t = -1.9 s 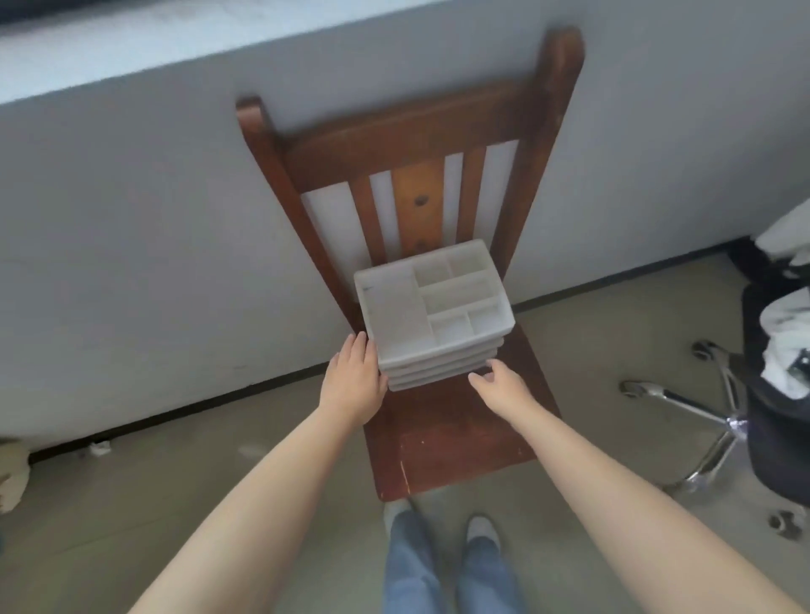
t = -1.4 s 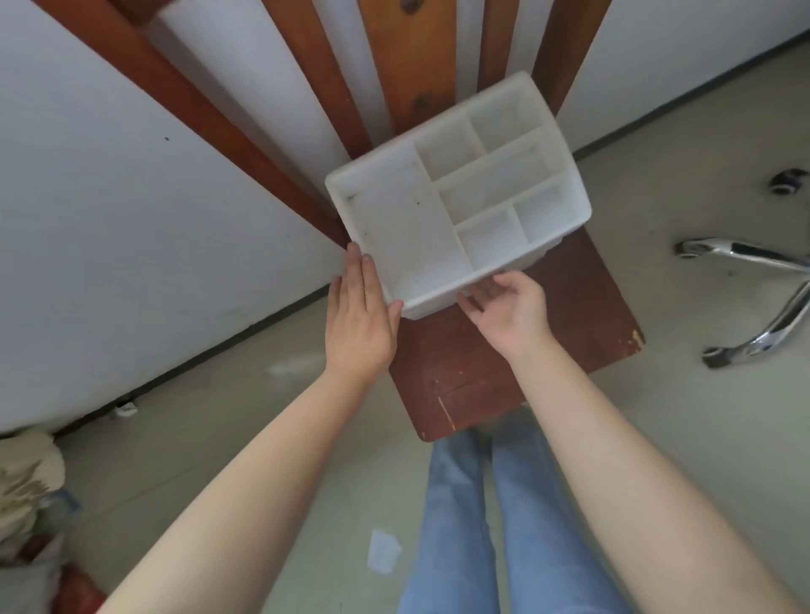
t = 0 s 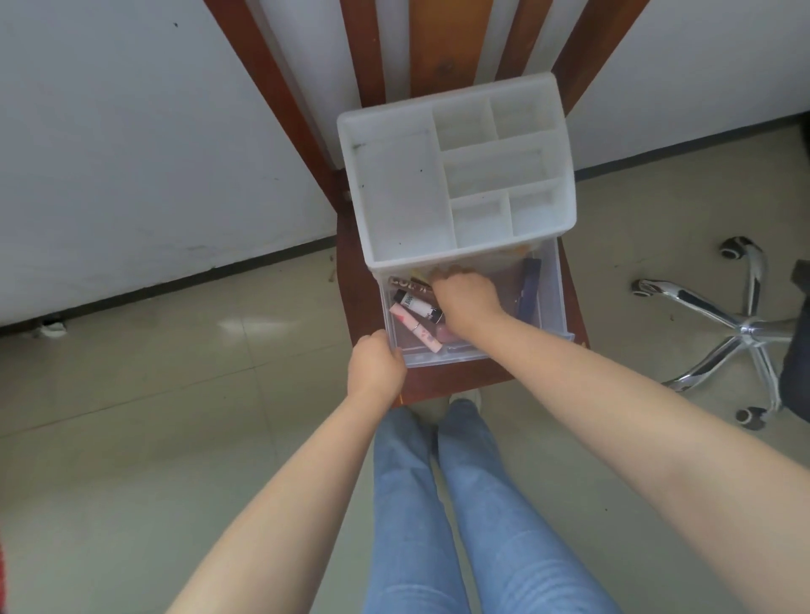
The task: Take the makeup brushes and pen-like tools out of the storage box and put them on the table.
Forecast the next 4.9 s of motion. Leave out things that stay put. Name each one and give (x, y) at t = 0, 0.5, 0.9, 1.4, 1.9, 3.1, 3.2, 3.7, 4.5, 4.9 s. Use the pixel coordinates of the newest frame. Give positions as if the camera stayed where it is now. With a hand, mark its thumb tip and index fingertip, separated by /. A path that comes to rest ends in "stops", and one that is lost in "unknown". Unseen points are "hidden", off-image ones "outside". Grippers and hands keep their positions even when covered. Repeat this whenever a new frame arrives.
clear plastic drawer: (473, 308) (466, 305) (466, 305) (466, 305) (462, 312) (457, 336) stops
bunch of brushes with mauve lettered box: (437, 291) (526, 330) (546, 389) (542, 370) (500, 351) (521, 360) (523, 355) (518, 401) (529, 391) (522, 388)
bunch of yellow brushes and cosmetic tubes: (420, 319) (420, 319) (420, 319) (457, 310) (444, 320) (465, 363) (466, 353) (450, 344) (468, 354) (474, 347)
left hand: (389, 347)/(384, 352) (407, 340)/(413, 308) (440, 341)/(449, 285) (432, 295)/(435, 286) (432, 297)/(454, 267) (438, 379)/(444, 333) (441, 366)/(448, 333) (450, 353)/(438, 345) (481, 360)/(481, 345) (492, 346)/(505, 339)
right hand: (449, 313)/(441, 276) (540, 359)/(539, 348) (560, 384)/(546, 396) (545, 400)/(549, 385) (499, 361)/(491, 343) (527, 375)/(522, 367) (530, 369)/(528, 362) (519, 411)/(518, 409) (529, 398)/(528, 395) (524, 396)/(521, 391)

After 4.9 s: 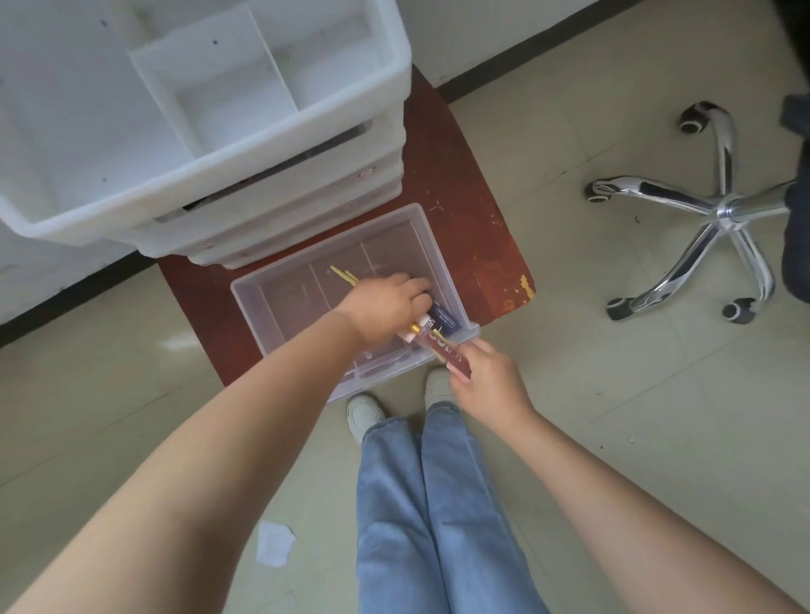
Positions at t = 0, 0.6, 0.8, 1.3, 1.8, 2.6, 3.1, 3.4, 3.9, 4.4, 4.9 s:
clear plastic drawer: (352, 301) (352, 301) (357, 297) (362, 312) (264, 290) (236, 217) (236, 217) hidden hidden hidden hidden
bunch of brushes with mauve lettered box: (451, 357) (402, 393) (397, 387) (437, 452) (326, 384) (238, 309) outside hidden hidden hidden hidden
bunch of yellow brushes and cosmetic tubes: (399, 311) (282, 355) (239, 396) (118, 437) outside outside outside hidden hidden hidden hidden
left hand: (400, 310)/(418, 294) (288, 382)/(260, 364) (253, 418)/(220, 409) (172, 450)/(115, 446) (31, 497)/outside (37, 460)/outside outside outside unknown
right hand: (454, 368)/(450, 361) (386, 361)/(399, 375) (388, 365)/(391, 371) (416, 379)/(441, 384) (317, 309)/(341, 312) (247, 252)/(262, 247) outside unknown

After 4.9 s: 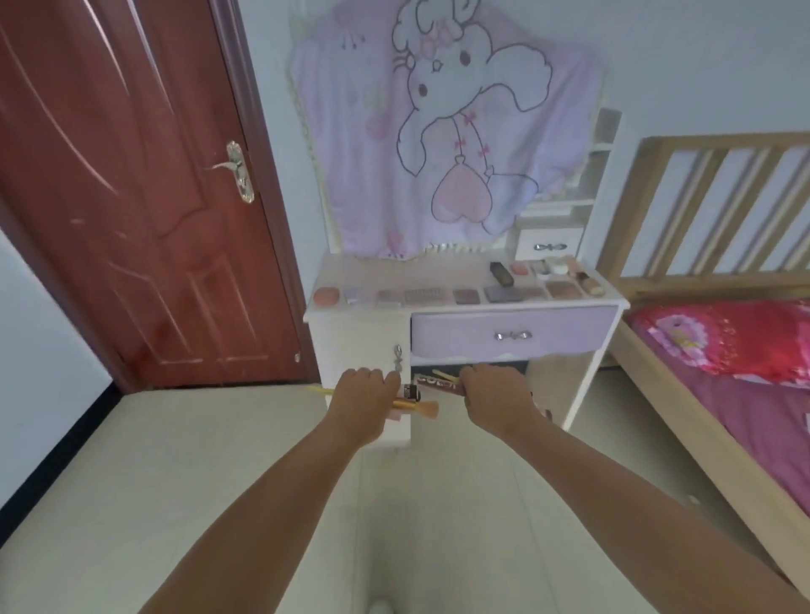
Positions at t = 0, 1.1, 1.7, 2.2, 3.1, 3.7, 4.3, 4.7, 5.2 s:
bunch of brushes with mauve lettered box: (475, 391) (449, 250) (444, 246) (446, 238) hidden hidden hidden hidden hidden
bunch of yellow brushes and cosmetic tubes: (402, 401) (435, 252) (429, 249) (424, 244) hidden hidden hidden hidden hidden
left hand: (373, 432)/(381, 404) (429, 264)/(426, 258) (421, 269)/(419, 253) (443, 264)/(447, 264) outside unknown
right hand: (469, 384)/(466, 379) (453, 262)/(452, 262) (447, 264)/(449, 257) (461, 271)/(469, 264) unknown

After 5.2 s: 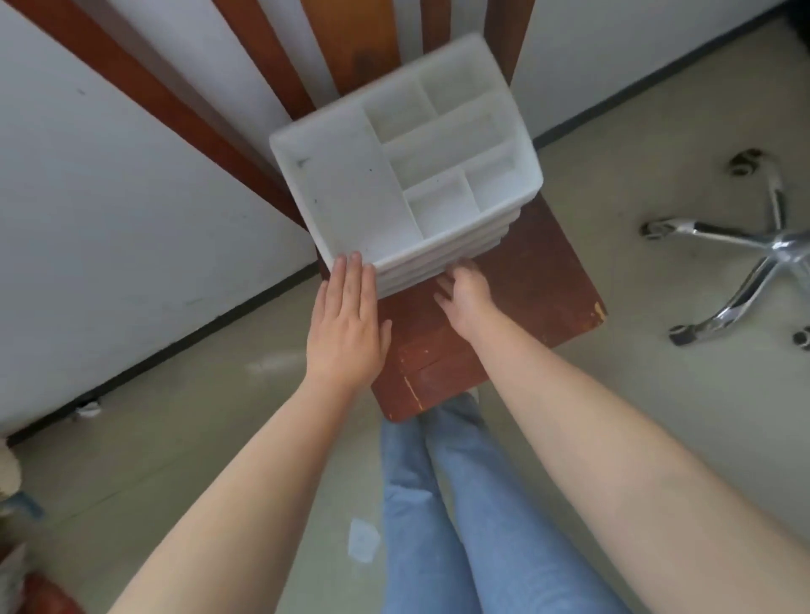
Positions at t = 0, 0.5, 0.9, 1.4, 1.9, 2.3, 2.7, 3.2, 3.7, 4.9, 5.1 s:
second clear plastic drawer: (443, 272) (465, 302) (464, 304) (464, 304) (464, 304) (464, 304) (464, 304) (464, 304) (481, 302) (492, 262) hidden
bunch of black pencils and gold tube: hidden (466, 262) (466, 262) (464, 273) (477, 299) (561, 351) (588, 335) (591, 334) (555, 337) (741, 511) hidden
bunch of red, silver and black pencils: hidden (458, 280) (458, 280) (458, 280) (458, 280) (508, 302) (521, 291) (526, 292) (524, 274) (553, 340) outside
left hand: (380, 321)/(355, 265) (365, 352)/(352, 290) (351, 335)/(356, 286) (339, 278)/(351, 267) (380, 308)/(401, 278) (473, 326)/(462, 298) (469, 308)/(466, 286) (482, 313)/(481, 285) (484, 299)/(467, 290) (495, 304)/(491, 292) (809, 438)/(763, 389)
right hand: (447, 264)/(449, 252) (497, 321)/(485, 322) (468, 332)/(469, 342) (455, 299)/(434, 270) (496, 330)/(483, 317) (512, 357)/(528, 336) (509, 345)/(528, 326) (511, 348)/(530, 325) (484, 339)/(503, 324) (630, 399)/(622, 367) outside

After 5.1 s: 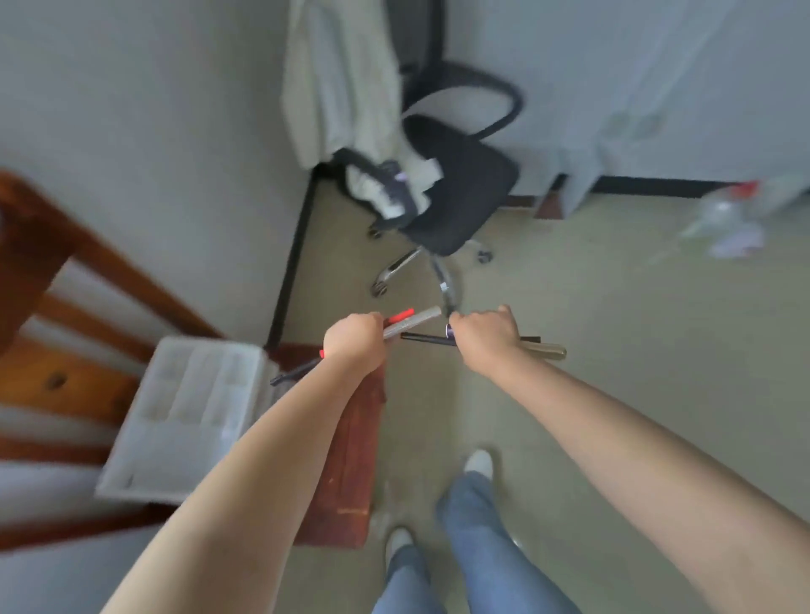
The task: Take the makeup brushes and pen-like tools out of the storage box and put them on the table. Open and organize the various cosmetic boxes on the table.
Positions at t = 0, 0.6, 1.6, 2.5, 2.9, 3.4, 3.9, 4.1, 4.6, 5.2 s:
bunch of black pencils and gold tube: (491, 343) outside hidden outside outside outside outside outside outside outside
bunch of red, silver and black pencils: (377, 333) outside outside outside outside outside outside outside outside outside
left hand: (390, 332)/(373, 333) outside outside outside outside outside outside outside outside outside
right hand: (471, 339)/(453, 328) outside unknown

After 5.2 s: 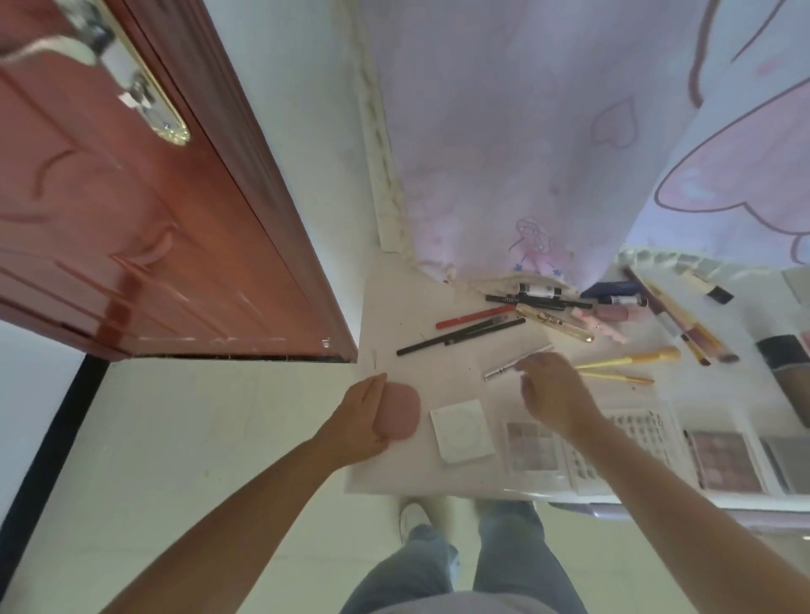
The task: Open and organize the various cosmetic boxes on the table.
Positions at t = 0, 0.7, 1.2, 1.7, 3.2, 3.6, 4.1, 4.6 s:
round pink powder compact: (395, 410) (390, 411) (406, 392) (398, 322) (372, 337) (382, 399) (388, 435) (387, 434)
left hand: (391, 438)/(382, 367) (387, 439)/(375, 387) (375, 376)/(372, 377) (374, 325)/(386, 307) (374, 363)/(355, 317) (375, 428)/(368, 383) (389, 476)/(381, 404) (393, 474)/(384, 419)
right hand: (527, 373)/(515, 359) (401, 439)/(393, 396) (441, 407)/(417, 354) (431, 342)/(420, 296) (385, 359)/(374, 327) (392, 414)/(383, 383) (402, 384)/(399, 387) (405, 370)/(404, 374)

